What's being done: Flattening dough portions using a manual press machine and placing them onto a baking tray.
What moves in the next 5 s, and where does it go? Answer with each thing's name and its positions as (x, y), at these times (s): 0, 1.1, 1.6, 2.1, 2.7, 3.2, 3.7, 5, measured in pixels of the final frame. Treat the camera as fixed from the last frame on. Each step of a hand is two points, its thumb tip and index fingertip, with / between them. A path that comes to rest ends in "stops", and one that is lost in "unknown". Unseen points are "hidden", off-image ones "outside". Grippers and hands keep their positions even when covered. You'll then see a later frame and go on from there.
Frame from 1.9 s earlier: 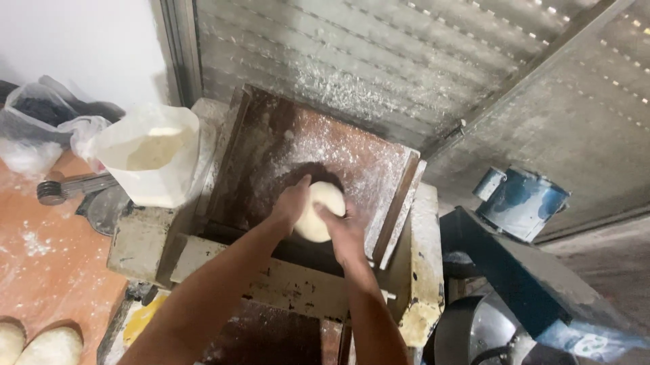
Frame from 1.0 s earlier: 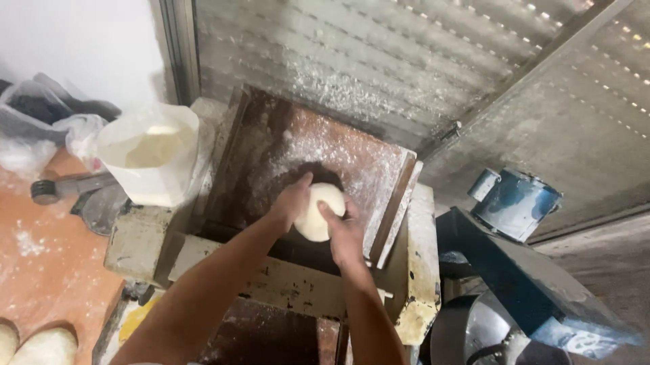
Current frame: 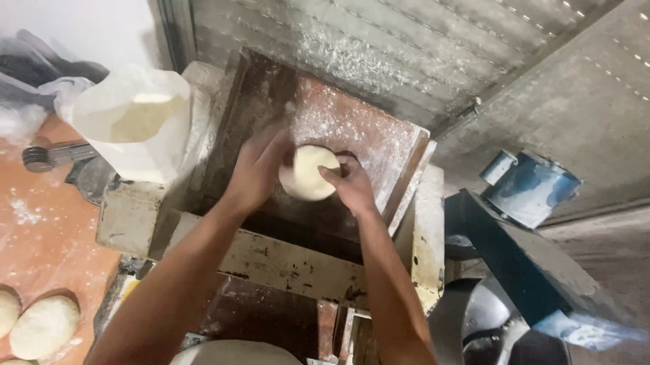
pale round piece of dough: (310, 172) (266, 307) (303, 260) (293, 209) (279, 268) (293, 312) (299, 199) (310, 226)
left hand: (281, 147)/(285, 164) (224, 298)/(256, 287) (267, 293)/(274, 273) (257, 283)/(256, 261) (235, 266)/(265, 263) (221, 351)/(256, 310) (254, 284)/(259, 263) (212, 282)/(236, 258)
right hand: (321, 171)/(329, 162) (299, 297)/(295, 280) (331, 240)/(317, 221) (309, 197)/(301, 177) (316, 269)/(306, 258) (339, 277)/(327, 266) (309, 176)/(311, 164) (327, 189)/(329, 179)

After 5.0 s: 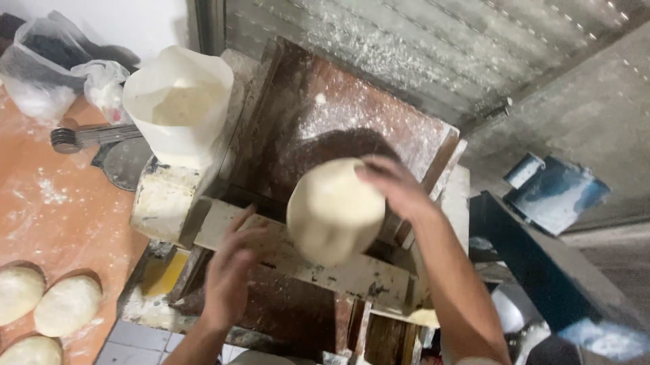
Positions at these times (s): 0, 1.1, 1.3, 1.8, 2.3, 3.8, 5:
pale round piece of dough: (335, 211) (306, 274) (294, 315) outside hidden outside outside
left hand: (236, 260)/(259, 237) (254, 263)/(288, 255) (236, 312)/(271, 297) outside unknown
right hand: (357, 173)/(357, 164) (346, 272)/(331, 259) (342, 325)/(313, 294) outside outside outside outside

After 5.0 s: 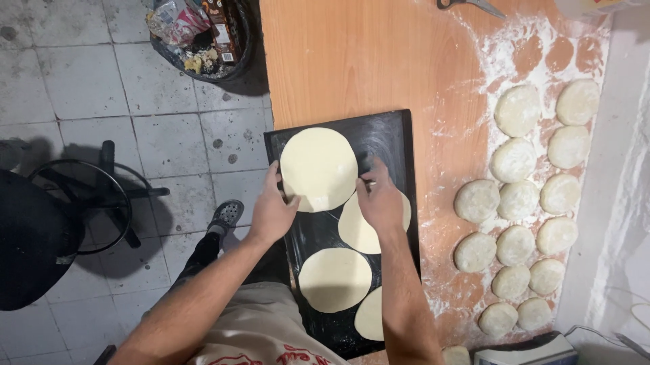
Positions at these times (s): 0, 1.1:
pale round piece of dough: (318, 169) (325, 198)
left hand: (298, 196)/(276, 162) (324, 233)/(324, 203)
right hand: (355, 183)/(371, 158) (379, 362)/(388, 363)

